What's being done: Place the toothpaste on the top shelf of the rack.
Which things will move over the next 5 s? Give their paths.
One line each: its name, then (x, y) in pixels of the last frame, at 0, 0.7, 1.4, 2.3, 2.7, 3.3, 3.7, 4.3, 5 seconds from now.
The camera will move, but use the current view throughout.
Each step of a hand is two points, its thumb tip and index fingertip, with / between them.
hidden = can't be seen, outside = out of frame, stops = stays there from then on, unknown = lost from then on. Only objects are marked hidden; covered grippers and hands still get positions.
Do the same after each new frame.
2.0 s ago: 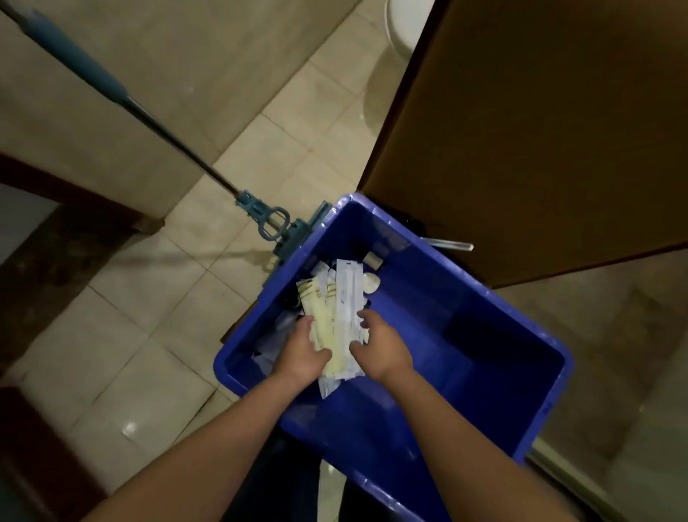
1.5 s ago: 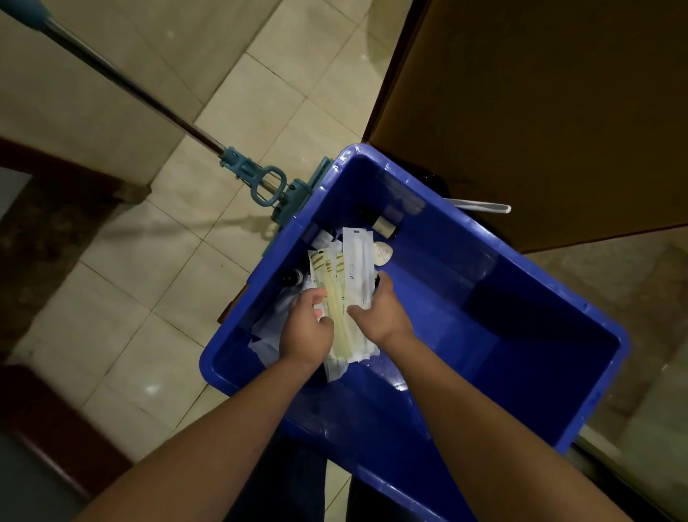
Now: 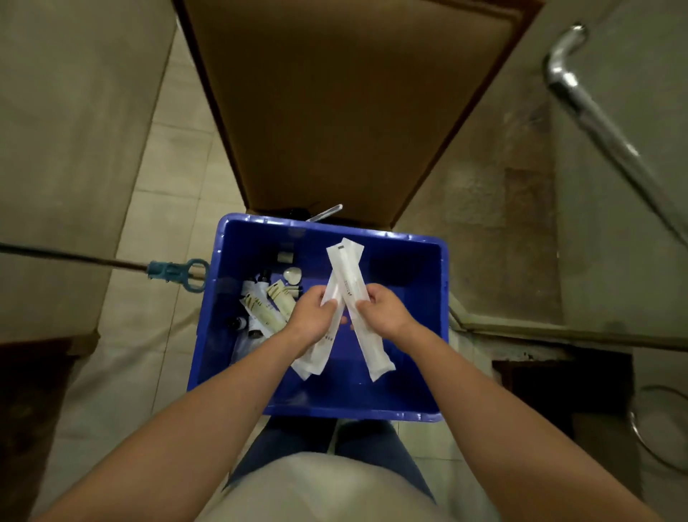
long white toiletry packet: (360, 312) (581, 445) outside hidden hidden hidden outside outside hidden
long white toiletry packet: (329, 312) (510, 408) outside hidden hidden hidden hidden outside outside
left hand: (331, 301)/(340, 296) (509, 395)/(518, 390) outside unknown
right hand: (359, 303)/(350, 300) (555, 456)/(567, 421) outside unknown

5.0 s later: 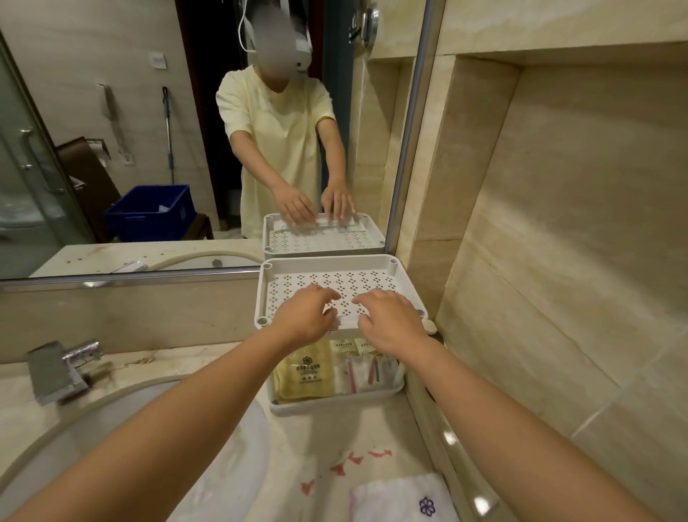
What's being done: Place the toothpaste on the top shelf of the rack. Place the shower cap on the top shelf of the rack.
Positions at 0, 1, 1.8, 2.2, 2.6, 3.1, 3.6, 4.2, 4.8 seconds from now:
left hand: (334, 306)/(337, 290) outside unknown
right hand: (364, 311)/(352, 296) outside unknown

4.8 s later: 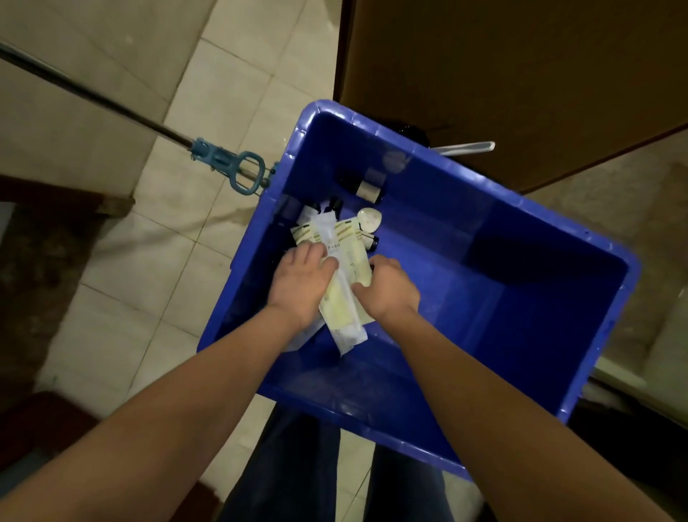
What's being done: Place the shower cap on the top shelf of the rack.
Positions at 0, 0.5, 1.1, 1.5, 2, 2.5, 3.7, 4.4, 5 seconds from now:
pale yellow striped packet: (358, 269) (358, 266) (436, 295) (626, 406) outside hidden hidden hidden outside
pale yellow striped packet: (320, 264) (305, 263) (381, 307) (505, 394) outside hidden hidden hidden hidden
left hand: (316, 281)/(333, 255) (319, 283)/(332, 264) (357, 302)/(379, 294) (505, 397)/(503, 380) outside unknown
right hand: (357, 282)/(370, 268) (368, 279)/(373, 281) (468, 324)/(451, 306) (664, 458)/(641, 413) outside unknown

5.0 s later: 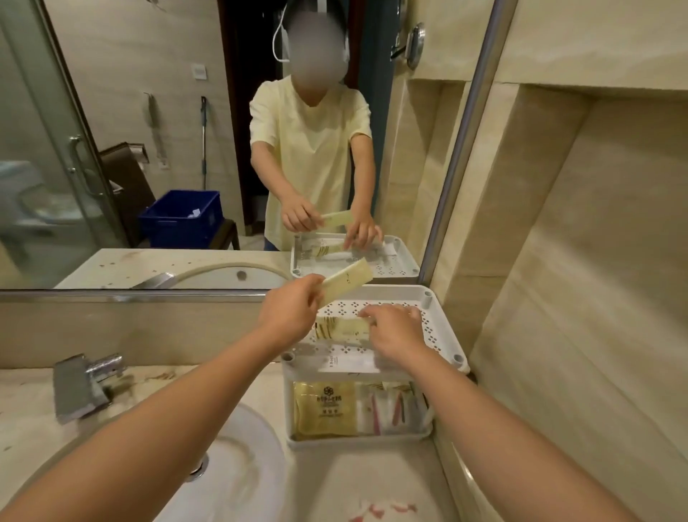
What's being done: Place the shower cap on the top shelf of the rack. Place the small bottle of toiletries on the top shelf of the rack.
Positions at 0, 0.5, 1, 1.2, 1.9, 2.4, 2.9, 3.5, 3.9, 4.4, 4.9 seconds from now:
pale yellow striped packet: (355, 330) (349, 346) (349, 346) (349, 346) (349, 346) (349, 346) hidden hidden hidden hidden hidden
pale yellow striped packet: (335, 285) (348, 311) (354, 344) (348, 347) (348, 347) (348, 347) hidden hidden hidden hidden hidden
left hand: (321, 292)/(327, 283) (328, 306)/(346, 299) (337, 326)/(346, 317) (333, 325)/(334, 310) (97, 430)/(95, 393) outside unknown
right hand: (376, 322)/(356, 311) (398, 326)/(387, 309) (378, 337)/(365, 318) (367, 335)/(356, 312) (139, 416)/(135, 369) outside unknown

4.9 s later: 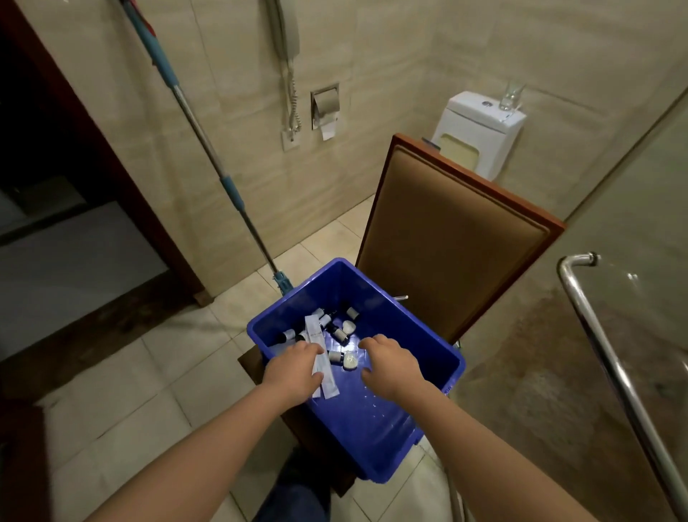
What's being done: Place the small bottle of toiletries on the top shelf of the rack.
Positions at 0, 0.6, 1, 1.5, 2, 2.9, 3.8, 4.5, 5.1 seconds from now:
long white packet with logo: (323, 355) (323, 355) (323, 355) (319, 347) (351, 342) (436, 446) hidden hidden hidden
long white packet with logo: (313, 363) (313, 363) (313, 363) (312, 354) (327, 338) (401, 381) outside hidden hidden
left hand: (323, 370)/(323, 345) (308, 342)/(307, 336) (309, 346)/(303, 349) (307, 348)/(305, 351) (333, 324)/(327, 329) (403, 382)/(404, 387) outside unknown
right hand: (365, 364)/(361, 340) (333, 342)/(336, 331) (321, 347)/(328, 341) (322, 346)/(326, 346) (351, 334)/(353, 337) (436, 456)/(437, 443) outside unknown

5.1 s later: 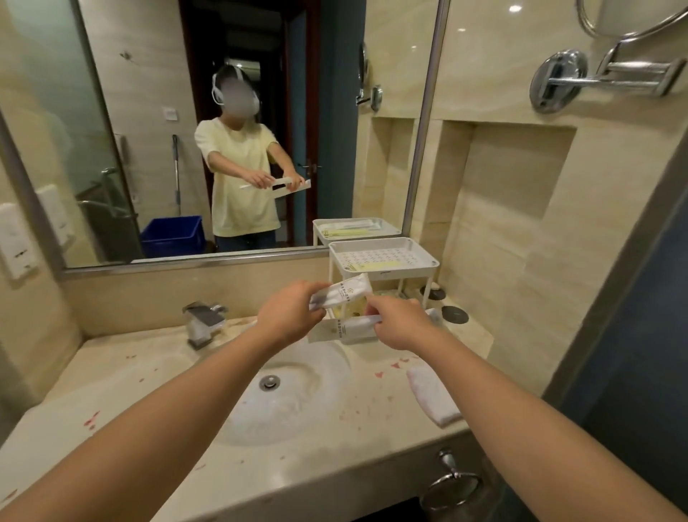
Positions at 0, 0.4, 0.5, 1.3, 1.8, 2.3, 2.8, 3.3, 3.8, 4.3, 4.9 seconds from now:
long white packet with logo: (373, 325) (381, 290) (388, 283) (392, 250) (393, 258) stops
long white packet with logo: (312, 302) (322, 269) (327, 262) (351, 241) (359, 246) (384, 228) (389, 223) (388, 251) (386, 268) (394, 267) (394, 267)
left hand: (326, 307)/(330, 279) (334, 272)/(338, 249) (339, 266)/(342, 242) (361, 241)/(358, 226) (368, 245)/(367, 231) (394, 228)/(388, 222) (396, 221)/(395, 217) (371, 236)/(364, 223) (360, 262)/(361, 260) (347, 253)/(343, 247) (253, 344)/(235, 329)
right hand: (380, 319)/(366, 316) (392, 291)/(376, 287) (398, 285)/(382, 281) (397, 250)/(383, 249) (399, 258)/(384, 254) (399, 229)/(396, 233) (393, 217)/(389, 218) (386, 245)/(376, 248) (382, 260)/(372, 262) (365, 256)/(354, 249) (283, 333)/(267, 318)

